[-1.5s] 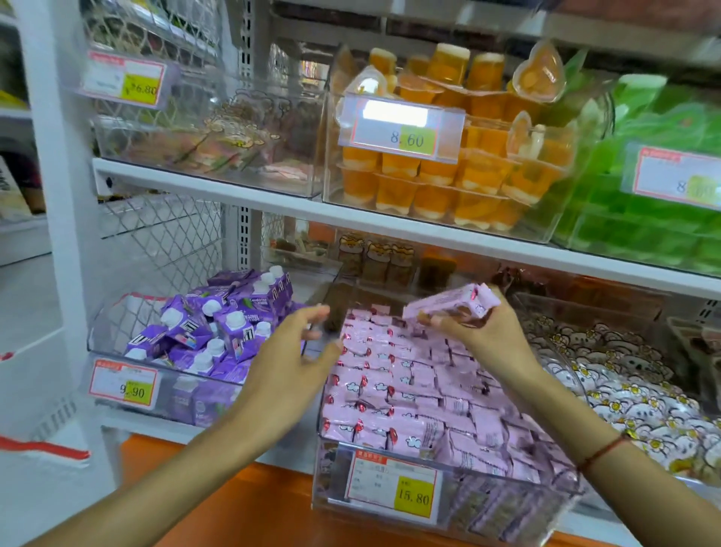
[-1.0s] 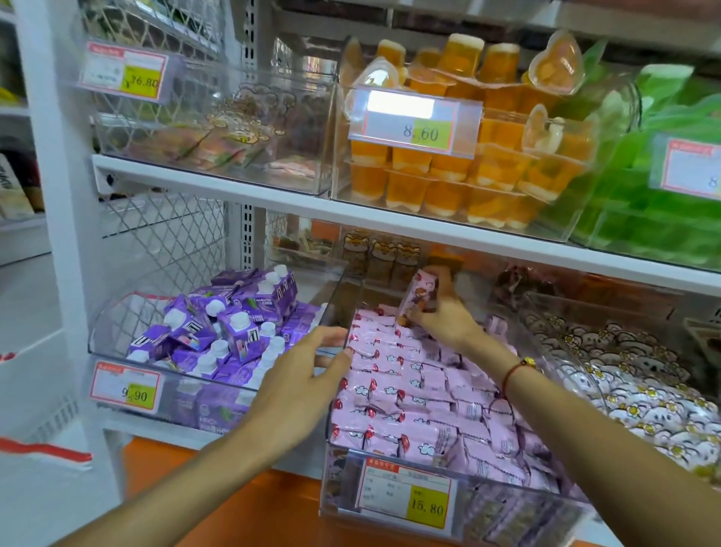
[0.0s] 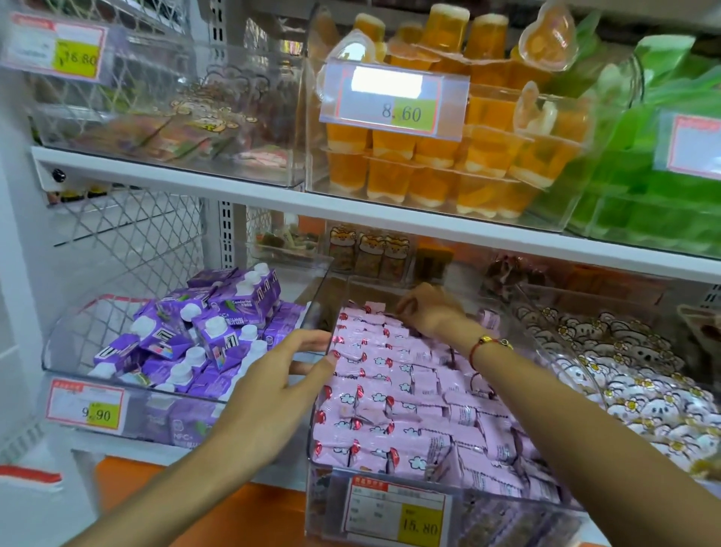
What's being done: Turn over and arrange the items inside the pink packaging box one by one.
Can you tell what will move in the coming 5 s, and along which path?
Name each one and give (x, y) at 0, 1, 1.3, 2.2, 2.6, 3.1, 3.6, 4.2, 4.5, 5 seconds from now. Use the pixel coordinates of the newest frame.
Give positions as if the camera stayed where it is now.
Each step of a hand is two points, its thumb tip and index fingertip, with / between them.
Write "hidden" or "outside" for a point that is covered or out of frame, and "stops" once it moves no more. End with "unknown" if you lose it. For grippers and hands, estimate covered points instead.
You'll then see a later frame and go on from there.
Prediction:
pink wrapped snack bar: hidden (402, 299) (401, 302) (382, 336) (385, 343) (421, 286) (421, 288) (405, 293) (396, 311) hidden
left hand: (334, 353)/(338, 332) (336, 354)/(339, 338) (337, 355)/(340, 338) (367, 319)/(373, 356) (398, 362)/(388, 334) (344, 359)/(342, 333) (364, 297)/(385, 291) (368, 290)/(378, 282) (346, 351)/(344, 320) (341, 365)/(342, 357)
right hand: (398, 312)/(394, 309) (414, 276)/(411, 279) (390, 316)/(402, 286) (431, 312)/(418, 284) (399, 366)/(393, 321) (419, 295)/(429, 259) (414, 295)/(433, 266) (407, 296)/(407, 272) (405, 312)/(391, 299) (389, 291)/(377, 283)

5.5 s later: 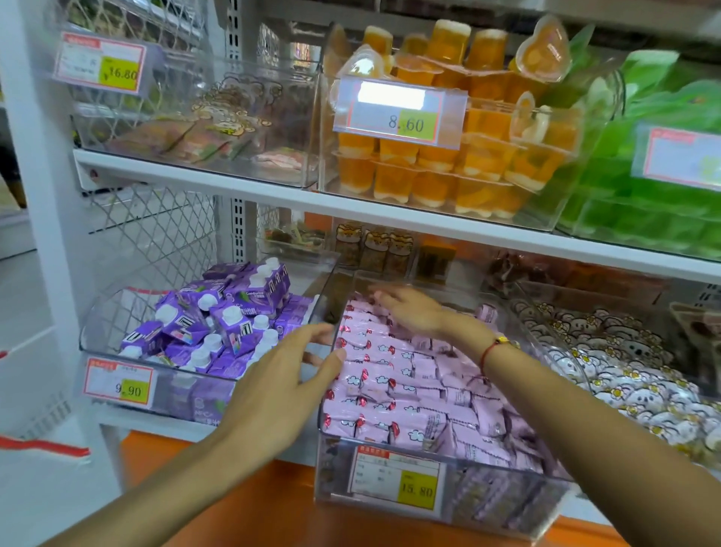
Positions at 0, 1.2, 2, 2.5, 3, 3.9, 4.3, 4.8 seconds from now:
pink wrapped snack bar: hidden hidden (474, 424) (464, 373) (464, 367) (465, 425) (445, 456) (457, 452)
left hand: (346, 353)/(338, 327) (419, 422)/(414, 403) (413, 422)/(425, 396) (444, 381)/(437, 347) (432, 373)/(421, 344) (410, 432)/(422, 408) (397, 429)/(419, 411) (416, 440)/(447, 423)
right hand: (372, 293)/(360, 295) (426, 384)/(420, 384) (472, 366)/(463, 363) (508, 325)/(467, 324) (484, 348)/(476, 329) (444, 423)/(458, 380) (437, 451)/(424, 424) (425, 409)/(425, 389)

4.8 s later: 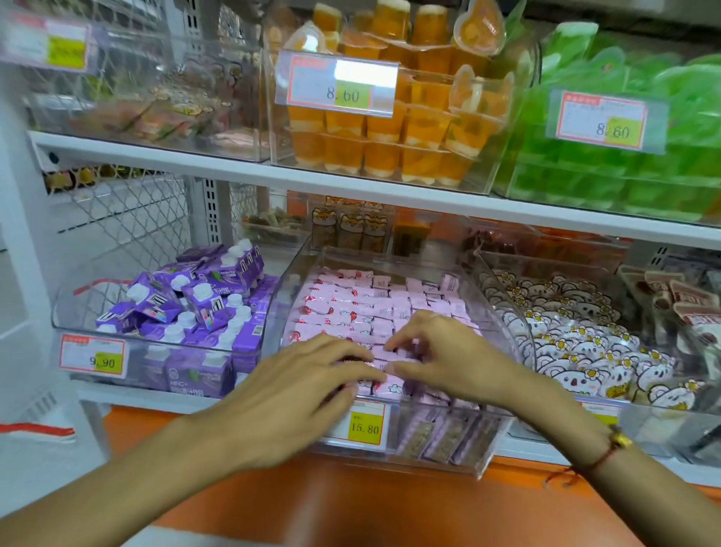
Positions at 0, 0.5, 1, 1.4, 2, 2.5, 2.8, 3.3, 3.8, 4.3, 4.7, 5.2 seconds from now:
pink wrapped snack bar: hidden (383, 351) (406, 311) (381, 314) (375, 300) (366, 322) (381, 319) (387, 343) hidden hidden hidden hidden
left hand: (365, 384)/(395, 369) (367, 378)/(396, 366) (349, 349)/(364, 302) (395, 340)/(389, 270) (342, 281)/(358, 289) (358, 310)/(364, 280) (384, 304)/(400, 274) (392, 348)/(399, 327) (392, 372)/(392, 346) (382, 370)/(389, 346) (380, 371)/(387, 349) (387, 365)/(392, 350)
right hand: (379, 361)/(382, 346) (380, 335)/(385, 338) (465, 284)/(448, 293) (430, 293)/(410, 301) (396, 304)/(380, 296) (397, 365)/(395, 347) (388, 373)/(396, 365) (392, 375)/(401, 339) (399, 333)/(398, 343) (379, 331)/(386, 336) (398, 294)/(401, 305) (384, 303)/(390, 311)

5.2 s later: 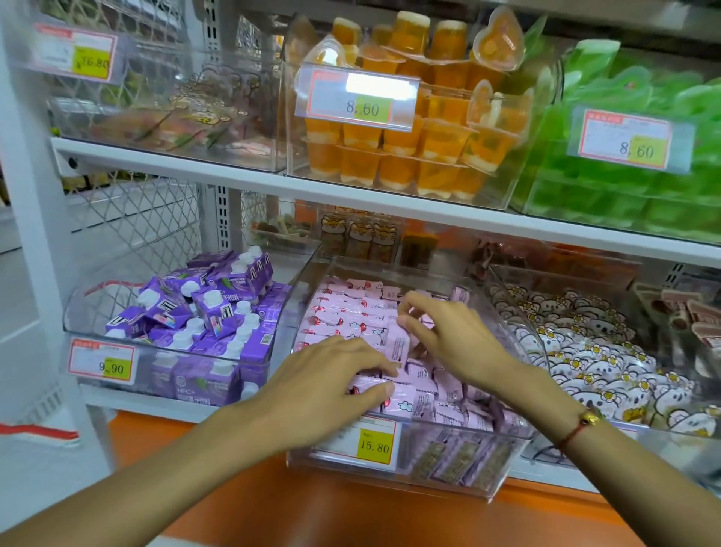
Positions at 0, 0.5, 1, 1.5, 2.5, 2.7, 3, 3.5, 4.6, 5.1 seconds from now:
pink wrapped snack bar: (399, 338) (407, 303) (407, 313) (374, 310) hidden hidden hidden hidden hidden hidden
pink wrapped snack bar: hidden hidden hidden hidden hidden hidden hidden (396, 344) (406, 308) (385, 312)
left hand: (399, 382)/(403, 365) (401, 351)/(383, 292) (361, 293)/(392, 327) (355, 307)/(352, 281) (416, 361)/(413, 335) (412, 381)/(416, 358) (403, 372)/(408, 348) (399, 371)/(404, 347) (389, 351)/(397, 283) (360, 276)/(373, 307)
right hand: (396, 317)/(402, 325) (464, 268)/(448, 276) (436, 288)/(411, 297) (410, 366)/(404, 358) (422, 369)/(412, 371) (420, 369)/(410, 374) (405, 327)/(400, 324) (391, 349)/(397, 345) (459, 276)/(450, 278) (392, 325)/(385, 287)

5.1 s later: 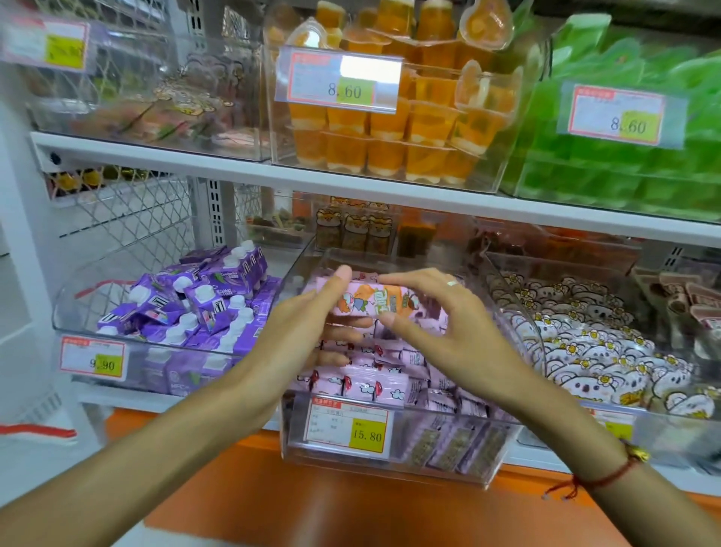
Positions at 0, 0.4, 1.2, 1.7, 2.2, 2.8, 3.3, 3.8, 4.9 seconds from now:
pink wrapped snack bar: (374, 300) (357, 288) hidden hidden hidden hidden hidden hidden hidden
pink wrapped snack bar: hidden hidden hidden hidden hidden (426, 277) (396, 288) (389, 299) (393, 303)
left hand: (348, 264)/(363, 295) (349, 281)/(346, 252) (394, 335)/(395, 318) (389, 342)/(384, 325) (402, 376)/(388, 334) (396, 335)/(392, 298) (372, 293)/(376, 280) (373, 277)/(383, 281) (386, 344)/(390, 332)
right hand: (382, 312)/(374, 274) (386, 320)/(395, 280) (393, 339)/(399, 328) (397, 334)/(395, 336) (385, 323)/(388, 324) (468, 244)/(461, 247) (446, 266)/(434, 273) (391, 312)/(389, 292) (380, 317)/(381, 294)

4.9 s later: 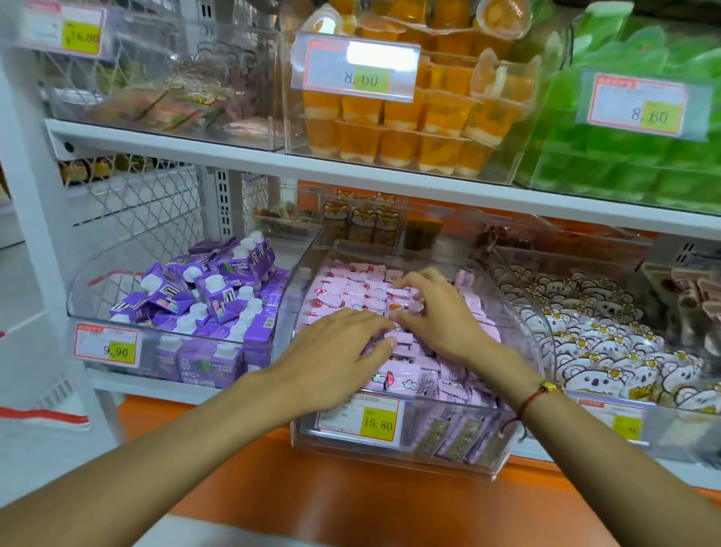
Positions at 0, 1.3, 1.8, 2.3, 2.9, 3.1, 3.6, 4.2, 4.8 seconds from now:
pink wrapped snack bar: hidden hidden hidden (397, 275) (395, 281) (410, 281) (419, 268) (398, 282) hidden
left hand: (396, 335)/(400, 323) (402, 301)/(399, 287) (399, 298)/(400, 290) (403, 235)/(398, 242) (352, 254)/(365, 255) (373, 243)/(367, 232) (382, 265)/(371, 249) (313, 297)/(314, 280) (354, 260)/(374, 246)
right hand: (389, 308)/(391, 286) (405, 318)/(393, 308) (411, 317)/(398, 304) (411, 320)/(398, 308) (394, 299)/(396, 266) (410, 274)/(395, 295) (444, 259)/(430, 263) (387, 292)/(396, 273) (395, 310)/(388, 296)

